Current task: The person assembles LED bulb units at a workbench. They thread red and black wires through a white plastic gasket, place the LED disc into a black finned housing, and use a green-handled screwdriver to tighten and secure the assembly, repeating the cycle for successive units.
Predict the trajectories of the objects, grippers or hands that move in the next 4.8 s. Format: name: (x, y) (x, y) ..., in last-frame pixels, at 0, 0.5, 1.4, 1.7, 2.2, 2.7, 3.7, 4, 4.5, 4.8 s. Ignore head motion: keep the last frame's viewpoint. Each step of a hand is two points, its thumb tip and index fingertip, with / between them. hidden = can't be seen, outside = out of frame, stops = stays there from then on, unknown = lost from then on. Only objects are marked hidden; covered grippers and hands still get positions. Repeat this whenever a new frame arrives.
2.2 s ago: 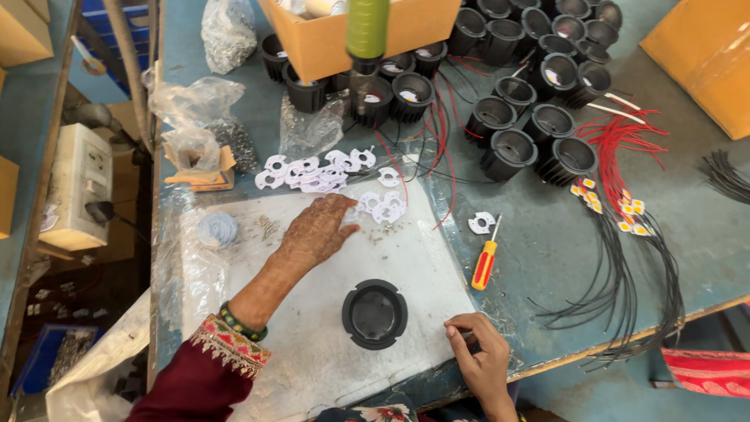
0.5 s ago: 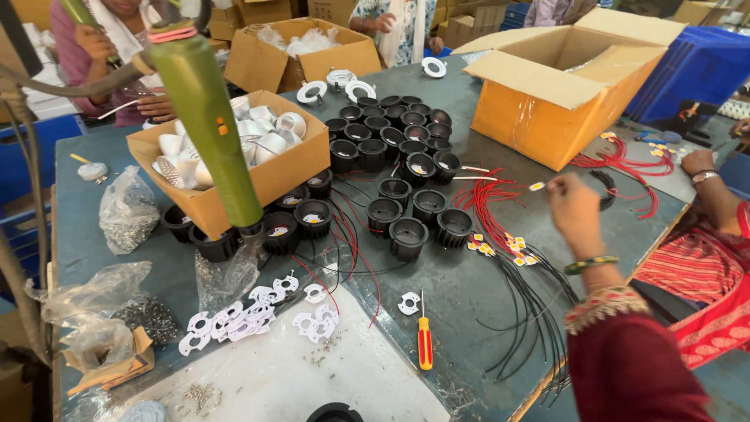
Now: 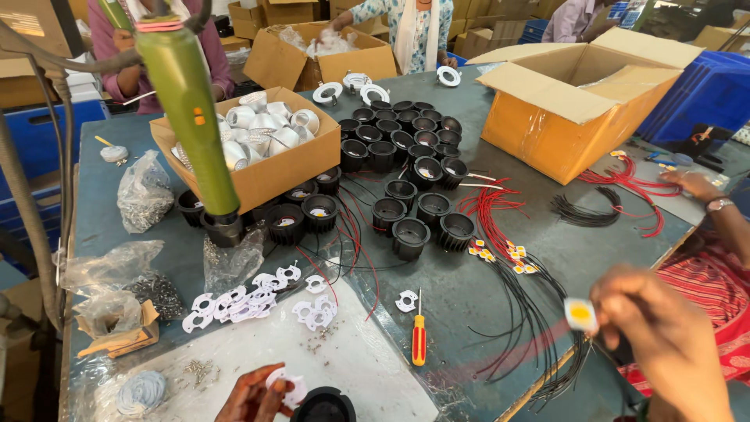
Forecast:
white plastic gasket: (287, 387) (343, 398) outside outside outside outside outside outside outside outside
LED chip with red and black wires: (580, 313) hidden hidden hidden outside outside outside outside outside outside
left hand: (281, 377)/(277, 364) (334, 400)/(339, 382) outside/(375, 419) outside outside/(382, 414) outside/(372, 405) outside/(311, 421) outside outside outside
right hand: (611, 300)/(599, 295) outside outside outside outside outside (366, 413)/(360, 409) (355, 346)/(353, 344) (224, 390)/(213, 377) (222, 391)/(220, 381)

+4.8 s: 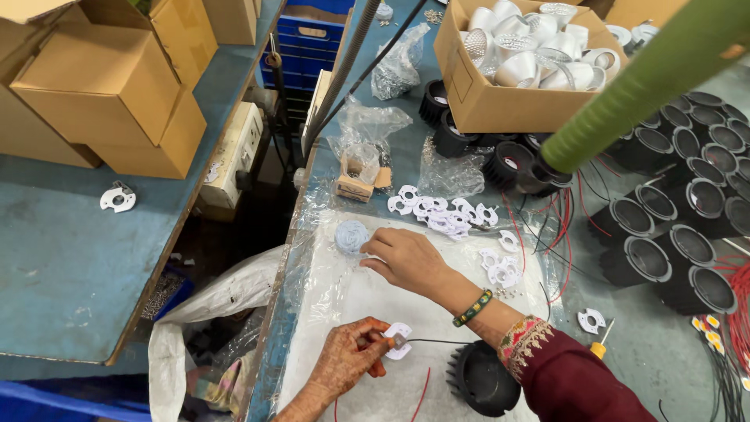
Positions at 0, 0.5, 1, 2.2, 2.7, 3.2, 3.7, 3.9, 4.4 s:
white plastic gasket: (397, 340) (406, 352) (408, 356) (410, 361) stops
LED chip with red and black wires: (398, 341) (407, 352) (409, 356) (411, 361) stops
small paste applicator stick: hidden (372, 253) (375, 254) (376, 247) (378, 239) (381, 245) (375, 250) (371, 257) (379, 251)
left hand: (391, 342)/(391, 336) (399, 355)/(400, 350) (400, 359)/(400, 354) (402, 364)/(403, 359) stops
right hand: (366, 263)/(368, 254) (378, 260)/(375, 255) (382, 260)/(383, 249) (388, 244)/(384, 257) (391, 239)/(387, 233) (391, 243)/(387, 236) (392, 248)/(384, 248) (387, 253)/(379, 254) (396, 238)/(388, 237)

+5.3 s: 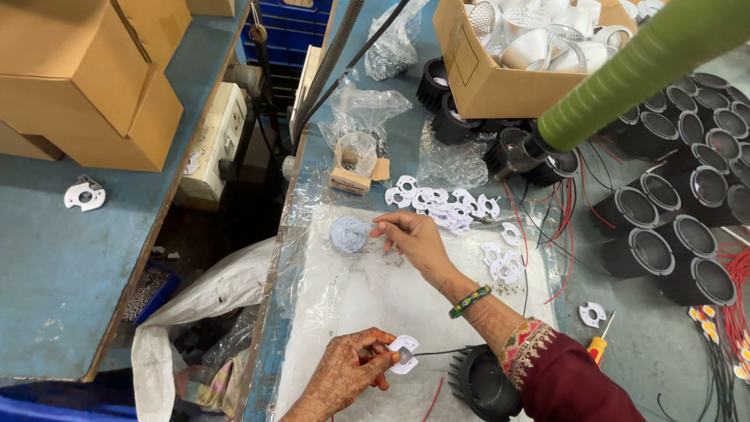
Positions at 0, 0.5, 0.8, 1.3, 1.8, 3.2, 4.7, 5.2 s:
white plastic gasket: (403, 354) (403, 355) (404, 355) (395, 335) (407, 305) (418, 310) (407, 315) (408, 313)
LED chip with red and black wires: (404, 354) (404, 355) (405, 355) (396, 335) (408, 305) (418, 310) (408, 315) (409, 313)
small paste applicator stick: (368, 238) (364, 240) (380, 218) (413, 240) (435, 304) (433, 308) (424, 311) (431, 318)
left hand: (396, 358)/(397, 350) (395, 359)/(396, 351) (396, 359)/(397, 352) (386, 338)/(388, 330) (392, 306)/(396, 296) (403, 309)/(408, 301) (393, 313)/(399, 308) (394, 312)/(400, 305)
right hand: (383, 227)/(375, 225) (378, 236)/(370, 234) (398, 219)/(390, 215) (438, 240)/(428, 234) (463, 306)/(452, 298) (452, 311)/(444, 297) (453, 316)/(439, 301) (458, 320)/(448, 309)

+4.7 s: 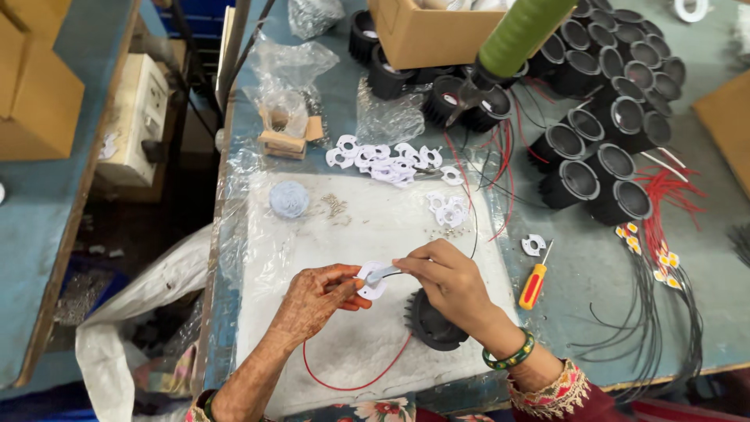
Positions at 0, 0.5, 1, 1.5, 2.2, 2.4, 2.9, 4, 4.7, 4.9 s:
white plastic gasket: (371, 280) (372, 278) (376, 281) (378, 281) (378, 279) (377, 279) (380, 281) (380, 279) (390, 288) (386, 292)
LED chip with red and black wires: (373, 280) (374, 278) (377, 281) (380, 281) (379, 279) (378, 279) (381, 281) (381, 279) (391, 287) (387, 292)
small paste applicator stick: (384, 273) (391, 278) (385, 275) (387, 275) (397, 274) (397, 282) (394, 274) (406, 283) (364, 214) (324, 203)
left hand: (357, 280)/(363, 275) (357, 279)/(364, 272) (360, 281)/(369, 275) (364, 282)/(373, 276) (363, 280)/(371, 273) (362, 281)/(369, 275) (365, 282)/(373, 275) (365, 281)/(374, 274) (376, 289)/(382, 283) (375, 292)/(382, 290)
right hand: (412, 273)/(397, 261) (417, 276)/(405, 267) (407, 278)/(396, 265) (411, 272)/(402, 265) (422, 273)/(416, 271) (425, 281)/(417, 279) (416, 272)/(410, 270) (430, 283)/(423, 278) (387, 210)/(381, 203) (340, 202)/(339, 197)

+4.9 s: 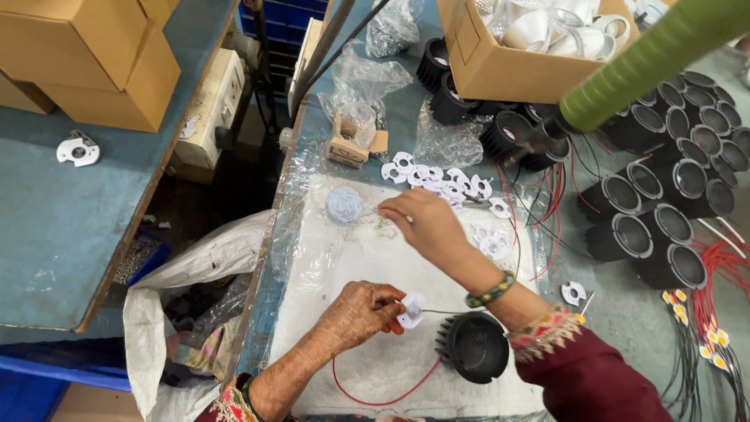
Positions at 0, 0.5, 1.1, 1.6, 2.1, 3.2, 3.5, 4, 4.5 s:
white plastic gasket: (410, 311) (413, 322) (413, 323) (384, 312) (392, 284) (442, 324) (441, 325) (437, 321) (436, 328)
LED chip with red and black wires: (411, 311) (414, 322) (414, 323) (385, 313) (401, 286) (442, 325) (441, 326) (437, 322) (433, 327)
small paste applicator stick: (368, 212) (358, 219) (353, 220) hidden hidden hidden hidden hidden hidden
left hand: (400, 308)/(406, 307) (401, 322)/(408, 320) (400, 322)/(408, 322) (372, 312)/(376, 308) (378, 282)/(382, 275) (427, 322)/(436, 312) (426, 322)/(431, 316) (420, 321)/(429, 310) (403, 335)/(428, 329)
right hand: (384, 214)/(384, 209) (364, 225)/(367, 219) (364, 227)/(363, 225) (371, 239)/(371, 218) (472, 295)/(467, 280) (458, 333)/(455, 328) (456, 335)/(452, 329) (454, 333)/(451, 325) (466, 325)/(444, 322)

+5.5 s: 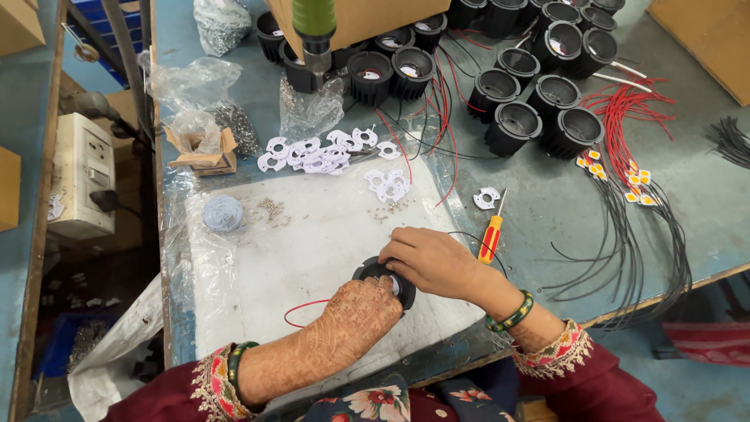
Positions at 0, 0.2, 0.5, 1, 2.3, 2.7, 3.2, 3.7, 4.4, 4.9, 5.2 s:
black finned housing: (384, 285) (384, 287) (381, 285) (374, 286) (385, 319) (392, 323) (391, 327) (390, 332) (389, 329) (380, 320) (375, 312)
white plastic gasket: (390, 285) (388, 287) (382, 285) (375, 287) (385, 319) (390, 324) (390, 329) (390, 333) (387, 326) (379, 321) (374, 313)
LED chip with red and black wires: (390, 286) (388, 287) (382, 285) (374, 287) (383, 319) (389, 324) (389, 329) (389, 334) (386, 328) (376, 322) (372, 314)
left hand: (387, 326)/(383, 309) (387, 327)/(379, 310) (386, 327)/(372, 313) (376, 326)/(365, 293) (368, 354)/(383, 335) (372, 361)/(389, 339) (370, 365)/(385, 345) (368, 366)/(382, 350) (371, 372)/(383, 346) (361, 354)/(380, 329) (353, 344)/(370, 327)
right hand: (392, 268)/(388, 259) (412, 251)/(403, 246) (417, 303)/(397, 252) (371, 321)/(374, 263) (377, 351)/(381, 292) (387, 359)/(389, 295) (387, 362)/(389, 295) (388, 364)/(390, 299) (388, 363)/(386, 297) (383, 346)/(383, 287) (371, 343)/(384, 286)

